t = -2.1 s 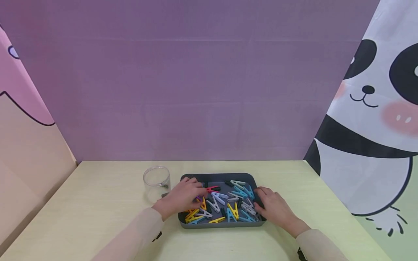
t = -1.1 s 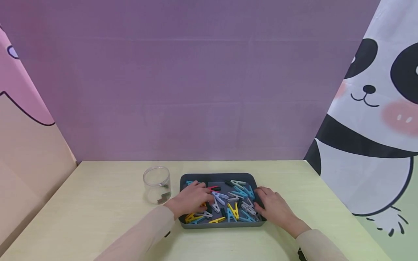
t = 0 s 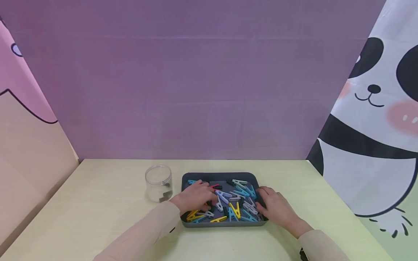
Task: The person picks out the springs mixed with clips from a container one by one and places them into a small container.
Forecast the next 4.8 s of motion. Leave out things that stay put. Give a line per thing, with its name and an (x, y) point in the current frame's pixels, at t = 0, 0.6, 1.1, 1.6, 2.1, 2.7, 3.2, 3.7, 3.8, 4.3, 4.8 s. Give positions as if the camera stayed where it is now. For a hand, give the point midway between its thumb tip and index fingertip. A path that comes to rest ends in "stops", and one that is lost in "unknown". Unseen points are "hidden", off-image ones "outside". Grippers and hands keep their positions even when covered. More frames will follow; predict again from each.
small black spring: (211, 206) (211, 205) (212, 205) (210, 203) (206, 198) (199, 191) (190, 181) (177, 174) (174, 174) (163, 172) (162, 174)
left hand: (220, 206) (221, 206) (221, 207) (220, 204) (217, 199) (209, 190) (199, 181) (186, 175) (183, 174) (172, 173) (171, 174)

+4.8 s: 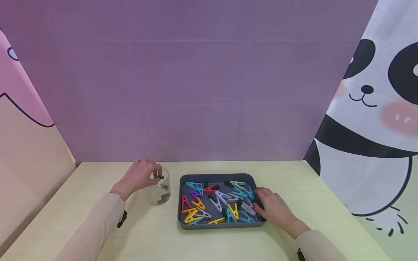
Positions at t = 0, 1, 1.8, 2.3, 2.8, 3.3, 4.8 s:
small black spring: (160, 176) (165, 189) stops
left hand: (169, 176) (172, 176) (187, 176) (199, 184) (208, 191) (216, 192) (219, 196)

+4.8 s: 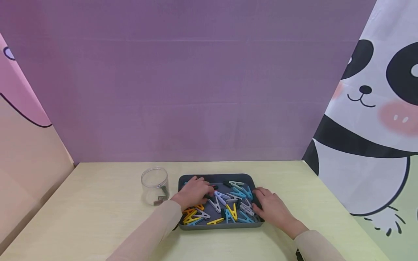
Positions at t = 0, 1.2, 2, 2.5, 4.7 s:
small black spring: (208, 196) (203, 191) (195, 184) (184, 179) (159, 184)
left hand: (218, 197) (213, 191) (203, 183) (192, 178) (169, 176)

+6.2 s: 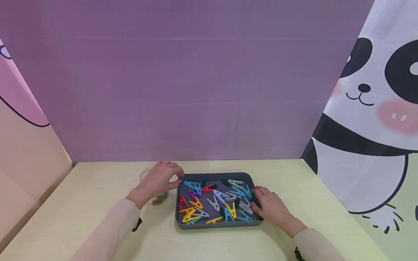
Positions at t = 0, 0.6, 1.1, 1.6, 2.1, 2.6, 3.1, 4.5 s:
left hand: (190, 178) (204, 189) (218, 198) (227, 206) stops

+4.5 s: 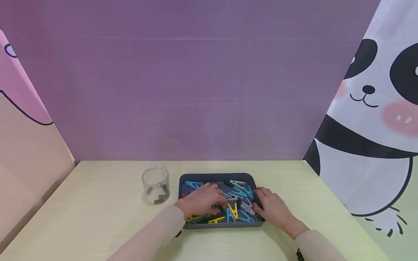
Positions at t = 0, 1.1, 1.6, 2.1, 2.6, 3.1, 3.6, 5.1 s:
small black spring: (221, 209) (198, 195) (185, 188) (172, 177) (161, 174) (160, 176) (162, 178) hidden
left hand: (231, 208) (207, 196) (194, 188) (181, 177) (170, 174) (170, 176) (171, 178) (187, 172)

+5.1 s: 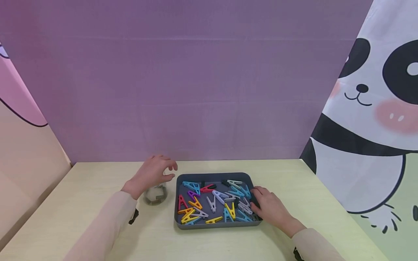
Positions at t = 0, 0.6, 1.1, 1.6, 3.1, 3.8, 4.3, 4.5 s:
left hand: (184, 173) (199, 180) (207, 182) (211, 183) (213, 185) stops

